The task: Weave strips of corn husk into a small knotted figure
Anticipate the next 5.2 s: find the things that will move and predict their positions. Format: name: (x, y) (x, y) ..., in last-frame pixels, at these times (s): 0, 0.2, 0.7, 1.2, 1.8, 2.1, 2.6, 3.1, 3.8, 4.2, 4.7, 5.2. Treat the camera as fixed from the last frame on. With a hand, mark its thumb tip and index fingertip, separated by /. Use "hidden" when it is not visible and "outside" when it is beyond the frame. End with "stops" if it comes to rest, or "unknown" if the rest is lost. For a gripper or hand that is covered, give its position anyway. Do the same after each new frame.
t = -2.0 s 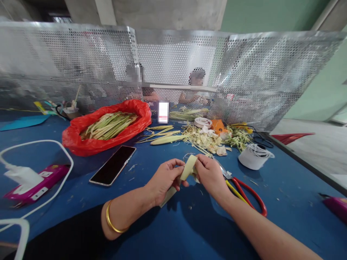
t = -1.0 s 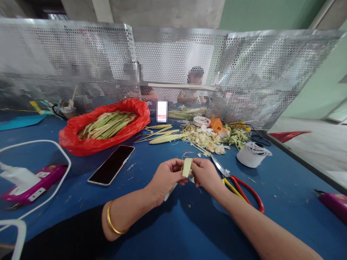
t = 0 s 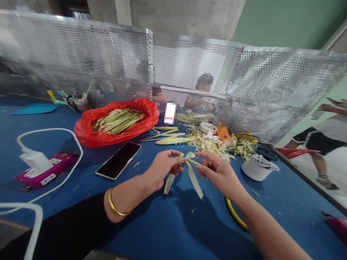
knotted corn husk figure: (188, 161) (189, 162) (188, 164) (190, 165) (192, 166) (191, 166) (190, 166) (191, 168) (192, 168) (191, 169) (193, 178) (197, 179)
left hand: (188, 159)/(182, 156) (191, 160)/(184, 160) (190, 163)/(185, 163) (191, 164)/(186, 163) (194, 168)/(187, 164) (191, 166)/(187, 164) (193, 167)/(187, 164) (192, 169)/(188, 165) (192, 169)/(188, 165) (193, 172)/(190, 170) (192, 180)/(197, 185) (194, 185)/(203, 185)
right hand: (197, 166)/(193, 158) (203, 169)/(196, 164) (219, 153)/(213, 158) (208, 156)/(202, 155) (199, 167)/(199, 176) (195, 170)/(193, 167) (201, 169)/(192, 165) (199, 166)/(194, 169) (198, 168)/(194, 170) (196, 168)/(190, 163) (193, 168)/(195, 171) (207, 156)/(208, 162)

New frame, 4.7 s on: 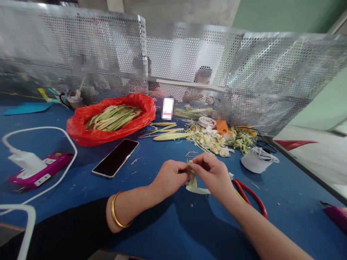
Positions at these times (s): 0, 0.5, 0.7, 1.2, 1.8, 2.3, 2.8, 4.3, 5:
knotted corn husk figure: (191, 173) (195, 174) (196, 176) (185, 160) (187, 160) (187, 161) (188, 165) (201, 185) (190, 170)
left hand: (191, 176)/(196, 181) (193, 181)/(202, 180) (196, 179)/(199, 179) (185, 154)/(187, 157) (189, 157)/(188, 163) (189, 161)/(191, 165) (191, 164)/(191, 171) (202, 189)/(203, 198) (200, 168)/(193, 178)
right hand: (192, 163)/(193, 167) (205, 151)/(207, 156) (206, 150)/(206, 150) (191, 168)/(190, 174) (190, 162)/(193, 167) (192, 163)/(194, 160) (194, 166)/(188, 165) (202, 151)/(205, 157) (197, 157)/(193, 158)

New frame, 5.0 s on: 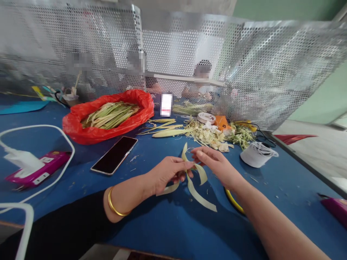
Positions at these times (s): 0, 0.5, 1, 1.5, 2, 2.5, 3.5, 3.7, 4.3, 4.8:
knotted corn husk figure: (189, 166) (191, 165) (192, 167) (188, 158) (184, 155) (181, 154) (185, 153) (184, 153) (187, 157) (190, 163)
left hand: (198, 163)/(192, 174) (196, 162)/(197, 168) (197, 172)/(197, 175) (191, 159)/(193, 158) (191, 159)/(193, 158) (189, 154)/(188, 153) (185, 147)/(185, 152) (191, 154)/(187, 153) (191, 157)/(189, 156) (195, 165)/(191, 169)
right hand: (195, 153)/(191, 154) (195, 157)/(193, 164) (191, 158)/(191, 164) (200, 153)/(199, 157) (184, 166)/(191, 178) (185, 170)/(195, 179) (194, 156)/(195, 157) (190, 158)/(193, 165) (193, 157)/(194, 157) (196, 155)/(196, 163)

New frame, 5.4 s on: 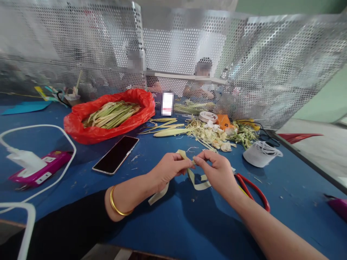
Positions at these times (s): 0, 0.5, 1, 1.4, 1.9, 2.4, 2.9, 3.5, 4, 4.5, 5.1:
knotted corn husk figure: (190, 165) (192, 165) (195, 175) (197, 181) (187, 164) (190, 167) (189, 165) (190, 167) (190, 165) (194, 176) (196, 176)
left hand: (196, 163)/(194, 168) (194, 166)/(195, 172) (201, 169)/(192, 181) (207, 177)/(198, 186) (192, 154)/(189, 166) (198, 165)/(193, 169) (196, 159)/(193, 167) (196, 166)/(192, 170) (197, 157)/(194, 166) (204, 174)/(194, 185) (203, 179)/(195, 187)
right hand: (195, 157)/(197, 167) (196, 154)/(197, 165) (191, 161)/(195, 166) (192, 160)/(198, 166) (190, 161)/(190, 163) (197, 158)/(196, 166) (195, 157)/(192, 159) (197, 156)/(197, 162) (197, 156)/(195, 161) (189, 163)/(192, 168) (192, 158)/(193, 164)

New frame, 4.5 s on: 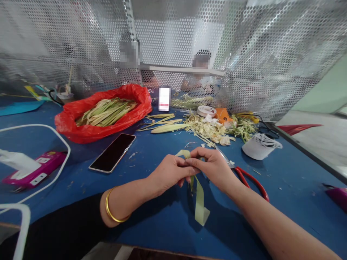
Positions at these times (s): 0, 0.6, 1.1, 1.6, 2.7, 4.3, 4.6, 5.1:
knotted corn husk figure: (191, 171) (194, 171) (187, 157) (187, 152) (182, 152) (189, 159) (190, 161) (180, 148)
left hand: (202, 169)/(192, 180) (201, 174)/(194, 182) (195, 154)/(187, 160) (188, 148)/(187, 155) (190, 153)/(188, 150) (196, 159)/(192, 157) (198, 161)/(196, 161) (186, 145)/(182, 147)
right hand: (187, 159)/(189, 163) (190, 154)/(191, 160) (191, 159)/(194, 166) (195, 152)/(194, 158) (179, 167)/(190, 178) unknown

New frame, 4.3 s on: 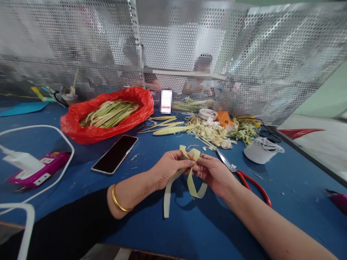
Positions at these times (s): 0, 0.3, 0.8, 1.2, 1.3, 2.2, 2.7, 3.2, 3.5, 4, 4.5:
knotted corn husk figure: (191, 162) (192, 164) (182, 151) (181, 150) (181, 150) (190, 161) (190, 160) (190, 163) (189, 164) (189, 166) (191, 167)
left hand: (199, 162)/(195, 160) (201, 164)/(198, 163) (188, 148)/(184, 149) (187, 149)/(184, 149) (187, 150)/(184, 150) (196, 162)/(193, 160) (193, 159)/(195, 162) (197, 171)/(196, 173) (195, 171)/(196, 172) (196, 174)/(198, 177) (200, 177)/(199, 185)

